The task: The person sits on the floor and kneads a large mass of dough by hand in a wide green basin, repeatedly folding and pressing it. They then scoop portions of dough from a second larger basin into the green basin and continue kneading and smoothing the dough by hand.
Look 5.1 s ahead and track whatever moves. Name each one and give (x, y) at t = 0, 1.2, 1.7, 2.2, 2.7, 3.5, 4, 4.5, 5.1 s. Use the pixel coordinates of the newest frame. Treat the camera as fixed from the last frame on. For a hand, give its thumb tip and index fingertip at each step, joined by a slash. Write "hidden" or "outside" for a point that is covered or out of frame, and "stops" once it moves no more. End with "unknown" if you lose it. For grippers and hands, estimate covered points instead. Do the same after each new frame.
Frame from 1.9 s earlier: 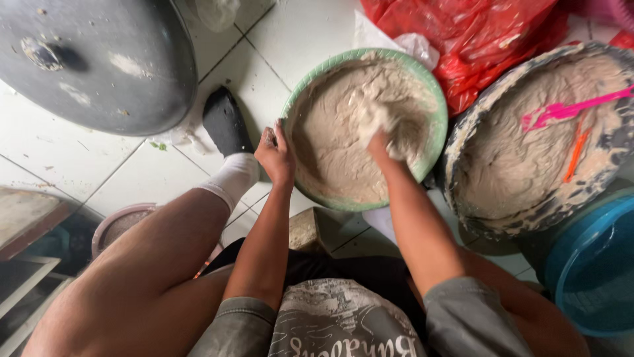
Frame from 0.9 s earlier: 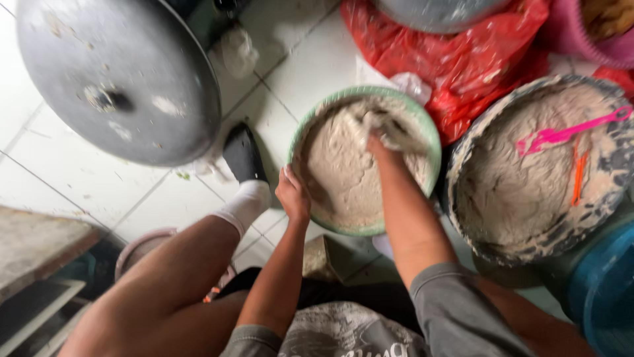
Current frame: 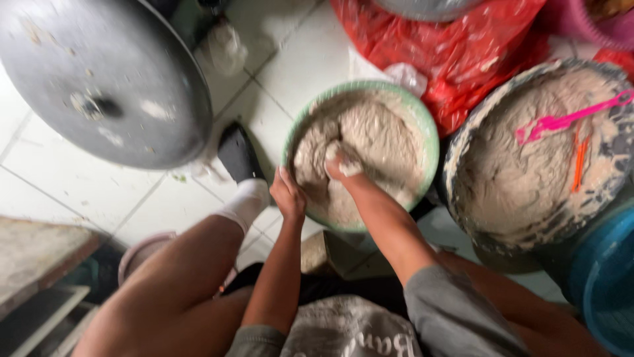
green plastic basin: (361, 156) (361, 152) (364, 156) (361, 152) (365, 151) (364, 137) stops
large mass of soft beige dough: (360, 157) (360, 152) (362, 159) (358, 152) (363, 155) (364, 143) stops
left hand: (281, 164)/(286, 162) (289, 160)/(287, 164) (290, 168)/(287, 171) (284, 153)/(283, 156) (288, 148)/(288, 153) (284, 161)/(289, 158) stops
right hand: (326, 155)/(326, 146) (358, 173)/(354, 162) (363, 162)/(363, 155) (349, 174)/(346, 163) (371, 149)/(373, 144) (371, 166)/(374, 160) (372, 130)/(375, 126) (372, 133)/(375, 129) (382, 139)/(383, 131)

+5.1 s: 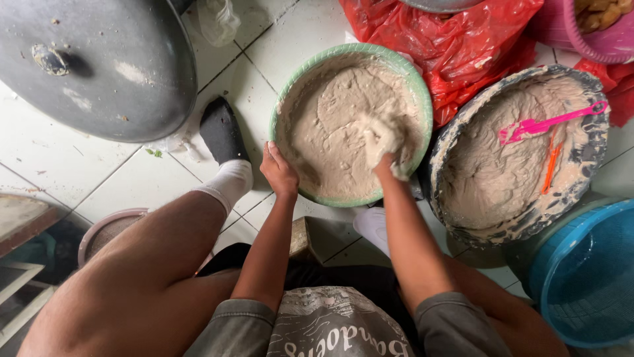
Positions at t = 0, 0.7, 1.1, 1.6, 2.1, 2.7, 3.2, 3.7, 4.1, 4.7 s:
green plastic basin: (352, 125) (352, 127) (355, 130) (355, 130) (352, 127) (352, 130) (352, 135) (346, 131) (352, 137) (343, 142)
large mass of soft beige dough: (348, 130) (345, 135) (348, 127) (347, 129) (344, 124) (345, 130) (343, 138) (341, 129) (346, 139) (336, 142)
left hand: (270, 142)/(278, 147) (272, 143)/(278, 149) (274, 135)/(281, 139) (274, 133)/(277, 135) (274, 119)/(272, 115) (274, 128)/(277, 130) (273, 134)/(275, 134) (271, 145)/(273, 140) (278, 109)/(270, 110) (270, 119)/(268, 119)
right hand: (370, 130)/(371, 122) (370, 135)/(372, 130) (315, 154)/(315, 149) (335, 173)/(338, 168) (353, 139)/(357, 125) (357, 165)/(347, 149) (370, 87)/(370, 94) (319, 148)/(324, 147) (386, 153)/(391, 146) (396, 107)/(389, 110)

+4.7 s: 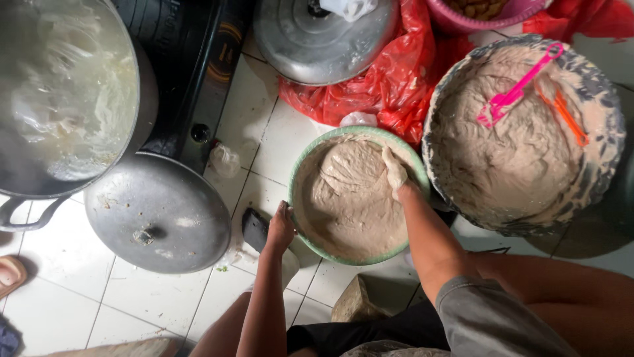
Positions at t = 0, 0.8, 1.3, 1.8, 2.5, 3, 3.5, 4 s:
right hand: (385, 145)/(387, 148) (342, 237)/(331, 221) (341, 187)/(340, 178) (357, 176)/(359, 173) (380, 216)/(365, 204) (363, 190)/(357, 176) (362, 223)/(359, 217) (357, 176)/(357, 175)

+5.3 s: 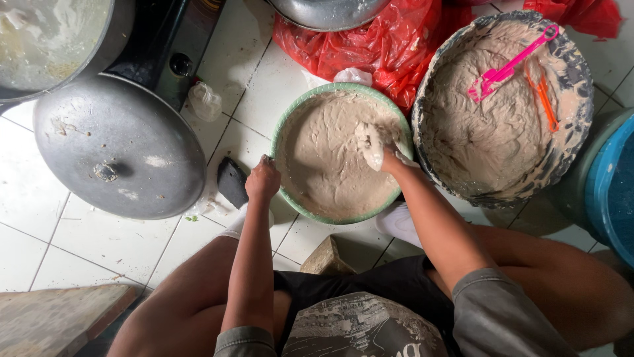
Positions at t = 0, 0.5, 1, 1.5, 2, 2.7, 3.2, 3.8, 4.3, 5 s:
right hand: (357, 137)/(358, 124) (366, 134)/(369, 124) (353, 118)/(349, 118) (309, 177)/(305, 165) (346, 154)/(343, 147) (346, 158)/(346, 153) (351, 154)/(348, 148) (327, 175)/(343, 145) (383, 139)/(381, 136) (343, 202)/(338, 188)

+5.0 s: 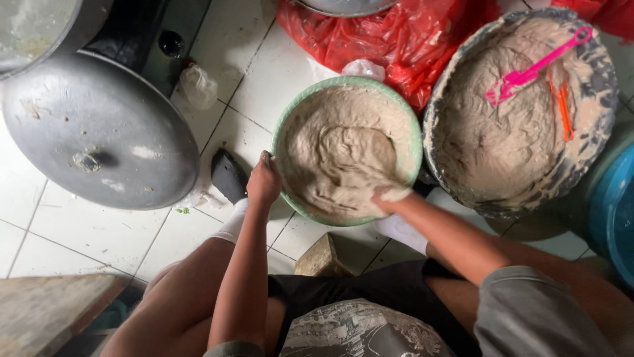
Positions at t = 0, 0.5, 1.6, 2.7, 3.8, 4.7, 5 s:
left hand: (272, 158)/(269, 155) (276, 160)/(275, 159) (276, 158)/(273, 158) (276, 154)/(273, 154) (272, 148)/(269, 147) (273, 145)/(271, 145) (271, 144)/(267, 140)
right hand: (343, 198)/(338, 181) (342, 155)/(349, 135) (360, 139)/(364, 126) (365, 141)/(363, 134) (354, 140)/(357, 145) (360, 148)/(364, 147) (358, 162)/(353, 154)

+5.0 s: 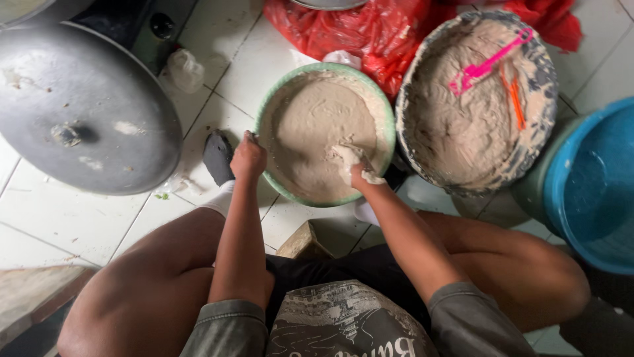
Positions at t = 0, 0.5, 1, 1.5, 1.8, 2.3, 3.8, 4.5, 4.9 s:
green plastic basin: (325, 135) (317, 135) (312, 143) (310, 151) (312, 149) (320, 143) (307, 153) (313, 148) (320, 145)
small lump of dough: hidden hidden hidden (416, 179) (418, 164) (320, 146) (309, 157) (309, 157) hidden
big lump of dough: hidden hidden hidden hidden hidden hidden (426, 171) (495, 118) (312, 140)
left hand: (254, 137)/(251, 134) (249, 139)/(246, 138) (243, 148)/(232, 146) (241, 157)/(239, 159) (243, 154)/(240, 156) (250, 149)/(244, 149) (239, 158)/(238, 162) (243, 156)/(239, 156) (250, 154)/(243, 153)
right hand: (338, 155)/(333, 148) (326, 160)/(322, 151) (469, 154)/(459, 157) (416, 162)/(411, 164) (414, 144)/(408, 142) (314, 153)/(312, 145) (411, 141)/(406, 141) (462, 95)/(456, 83) (320, 178)/(321, 165)

